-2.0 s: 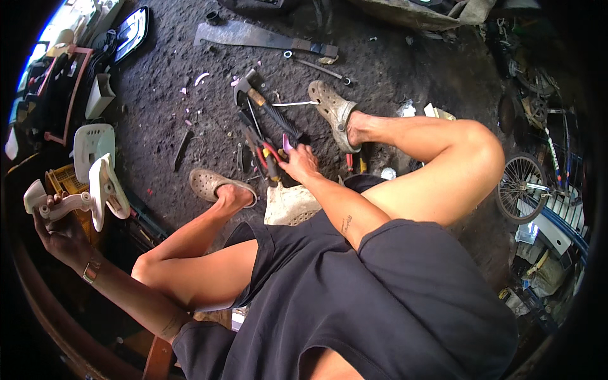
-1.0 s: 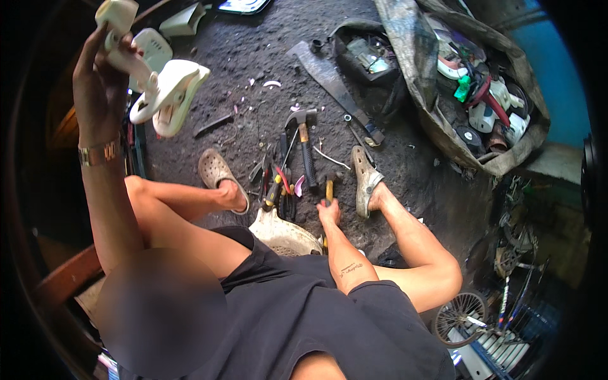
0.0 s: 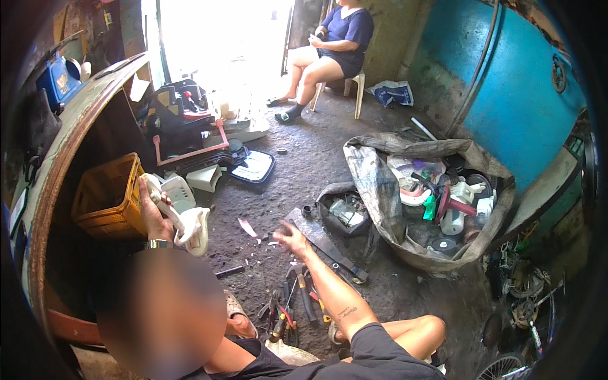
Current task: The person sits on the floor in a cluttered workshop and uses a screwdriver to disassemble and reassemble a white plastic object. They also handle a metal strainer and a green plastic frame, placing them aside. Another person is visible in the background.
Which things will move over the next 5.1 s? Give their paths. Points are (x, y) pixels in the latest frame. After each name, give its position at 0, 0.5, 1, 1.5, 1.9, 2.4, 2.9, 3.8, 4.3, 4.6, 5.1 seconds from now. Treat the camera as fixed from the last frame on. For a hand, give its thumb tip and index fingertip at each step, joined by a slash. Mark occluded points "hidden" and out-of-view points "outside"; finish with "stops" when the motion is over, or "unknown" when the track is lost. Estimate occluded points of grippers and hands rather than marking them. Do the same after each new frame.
white plastic clip-on fan stand: (179, 220) (231, 245) (215, 234) (229, 230) (237, 232) (254, 224) (278, 233) (258, 232) (245, 223) (223, 218) (218, 221)
red-handled screwdriver: hidden (313, 295) (312, 292) hidden hidden hidden (312, 260) (259, 273) (307, 260) (303, 300) (298, 308)
left hand: (138, 178)/(153, 183) (205, 176)/(222, 189) (177, 185)/(202, 194) (187, 181)/(223, 193) (197, 182)/(224, 197) (195, 174)/(241, 178) (237, 177)/(274, 191) (261, 201)/(269, 209) (233, 183)/(246, 194) (208, 166)/(213, 164) (197, 170)/(208, 169)
right hand: (277, 234)/(276, 229) (307, 307)/(307, 306) (308, 313)/(311, 305) (315, 292)/(314, 288) (311, 290)/(312, 291) (313, 268)/(323, 255) (337, 251)/(338, 233) (298, 269)/(297, 247) (293, 260)/(292, 237) (301, 308)/(306, 307) (269, 329)/(278, 334)

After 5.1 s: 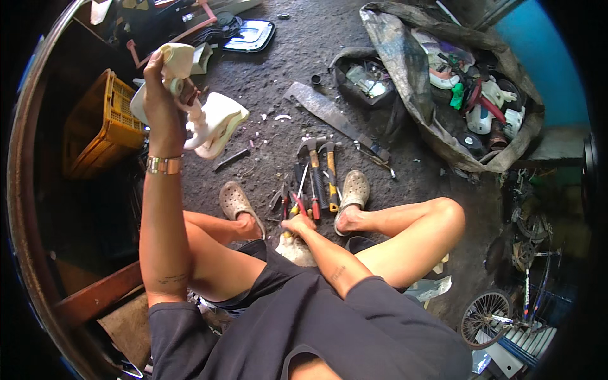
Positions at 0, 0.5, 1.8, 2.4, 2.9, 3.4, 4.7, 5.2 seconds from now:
white plastic clip-on fan stand: (197, 112) (193, 115) (154, 142) (165, 121) (164, 123) (196, 115) (190, 149) (89, 237)
long screwdriver with yellow and grey handle: (295, 208) (394, 114) (381, 86) (548, 85) (559, 144) (515, 140) (346, 144) (350, 165)
thin black wire: hidden hidden hidden outside (440, 62) hidden hidden hidden
left hand: (152, 57)/(172, 51) (143, 57)/(175, 54) (86, 96)/(115, 90) (113, 69)/(146, 75) (119, 70)/(148, 78) (170, 51)/(177, 48) (188, 74)/(199, 77) (76, 150)/(75, 166)
right hand: (284, 222)/(293, 225) (405, 148)/(404, 126) (363, 90)/(366, 98) (515, 54)/(500, 59) (521, 110)/(505, 109) (512, 80)/(495, 93) (337, 128)/(336, 123) (344, 163)/(346, 158)

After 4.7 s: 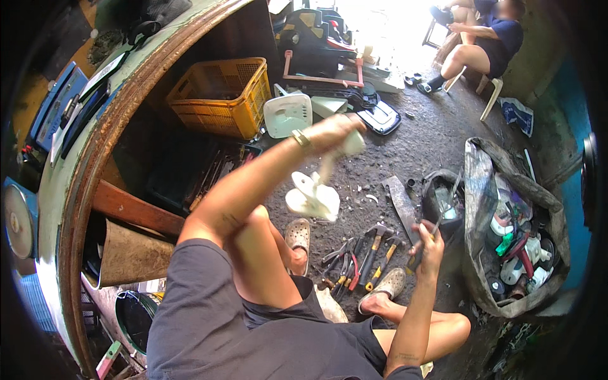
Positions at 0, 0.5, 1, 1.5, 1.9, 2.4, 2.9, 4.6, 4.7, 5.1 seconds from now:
white plastic clip-on fan stand: (323, 176) (156, 160) (284, 128) (368, 183) (375, 175) (358, 176) (359, 173) (359, 188) (360, 190) (377, 204)
long screwdriver with yellow and grey handle: (425, 239) (412, 262) (408, 234) (413, 255) (412, 256) (434, 198) (443, 199) (430, 230) (429, 233) (449, 227)
left hand: (360, 126)/(361, 134) (203, 93)/(189, 102) (264, 72)/(276, 84) (368, 105)/(380, 125) (374, 129)/(384, 138) (343, 111)/(356, 121) (349, 111)/(361, 122) (365, 128)/(369, 141) (370, 132)/(372, 146) (389, 151)/(396, 154)
right hand: (423, 226)/(423, 223) (405, 256)/(407, 254) (400, 250)/(407, 230) (411, 270)/(418, 242) (419, 264)/(416, 240) (458, 209)/(465, 197) (474, 207)/(473, 195) (436, 246)/(438, 218) (433, 247)/(433, 222) (440, 224)/(447, 216)

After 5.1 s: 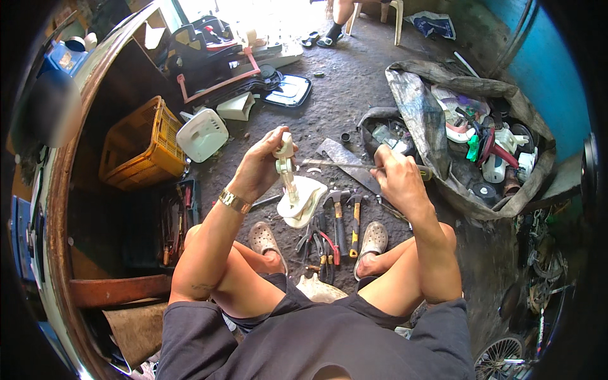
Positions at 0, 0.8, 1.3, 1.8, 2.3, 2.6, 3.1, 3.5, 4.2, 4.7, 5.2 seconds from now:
white plastic clip-on fan stand: (291, 185) (328, 159) (326, 192) (321, 210) (318, 212) (321, 213) (323, 217) (333, 224) (301, 165) (303, 168) (303, 170)
long screwdriver with yellow and grey handle: (385, 169) (372, 158) (348, 182) (338, 221) (335, 219) (332, 223) (337, 223) (399, 201) (378, 192) (381, 191) (393, 181)
left hand: (274, 129)/(288, 127) (339, 162)/(330, 133) (327, 178)/(307, 170) (323, 217)/(312, 214) (314, 218)/(307, 217) (311, 219)/(308, 220) (315, 221)/(317, 220) (350, 216)/(353, 203) (303, 132)/(293, 117) (307, 138)/(296, 123) (314, 142)/(303, 123)
right hand: (373, 171)/(377, 158) (341, 146)/(342, 136) (328, 174)/(330, 174) (325, 216)/(325, 214) (319, 220)/(320, 219) (319, 223)/(319, 222) (321, 227)/(332, 219) (369, 214)/(356, 193) (366, 188)/(361, 170) (371, 189)/(366, 171) (378, 172)/(379, 164)

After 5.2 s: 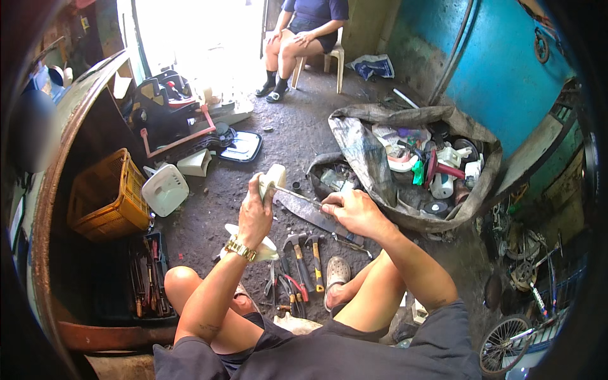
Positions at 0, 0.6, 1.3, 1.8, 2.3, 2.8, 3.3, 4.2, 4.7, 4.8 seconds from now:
white plastic clip-on fan stand: (263, 215) (268, 221) (282, 231) (275, 227) (285, 233) (282, 238) (283, 247) (286, 243) stops
long screwdriver with yellow and grey handle: (340, 213) (360, 211) (339, 227) (328, 241) (317, 242) (311, 252) (376, 225) (373, 208) (368, 206) (357, 207)
left hand: (270, 190)/(260, 174) (278, 196)/(266, 182) (282, 198)/(271, 194) (267, 190)/(264, 194) (271, 196)/(276, 200) (249, 186)/(271, 189) (266, 193)/(275, 205) (251, 190)/(277, 202) (255, 191)/(280, 203) (263, 196)/(284, 205)
right hand: (326, 207)/(326, 201) (317, 205)/(324, 202) (307, 195)/(310, 190) (294, 230)/(297, 224) (283, 237)/(288, 221) (287, 227)/(282, 226) (311, 225)/(314, 205) (314, 220)/(300, 207) (307, 219)/(292, 207) (299, 221)/(293, 214)

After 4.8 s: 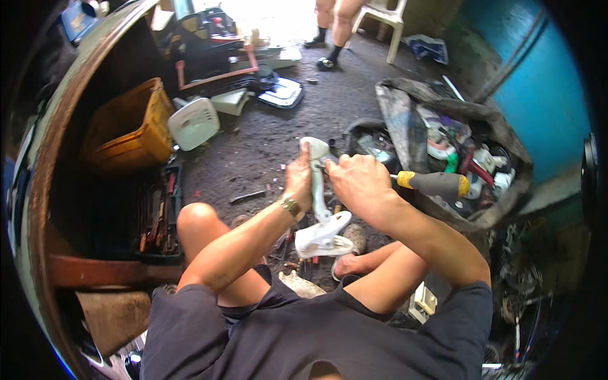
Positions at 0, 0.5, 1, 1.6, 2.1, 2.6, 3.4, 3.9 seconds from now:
white plastic clip-on fan stand: (319, 203) (313, 191) (345, 191) (349, 202) (345, 206) (347, 190) (383, 188) (401, 184)
left hand: (305, 144)/(325, 158) (291, 140)/(310, 148) (314, 155)/(327, 154) (329, 178)/(332, 174) (323, 179)/(329, 177) (299, 173)/(307, 180) (189, 265)/(191, 264) (167, 278)/(165, 273)
right hand: (341, 178)/(336, 169) (322, 190)/(331, 176) (342, 195)/(340, 185) (352, 212)/(353, 184) (340, 211)/(341, 172) (348, 196)/(352, 153) (375, 185)/(384, 149) (398, 180)/(405, 153)

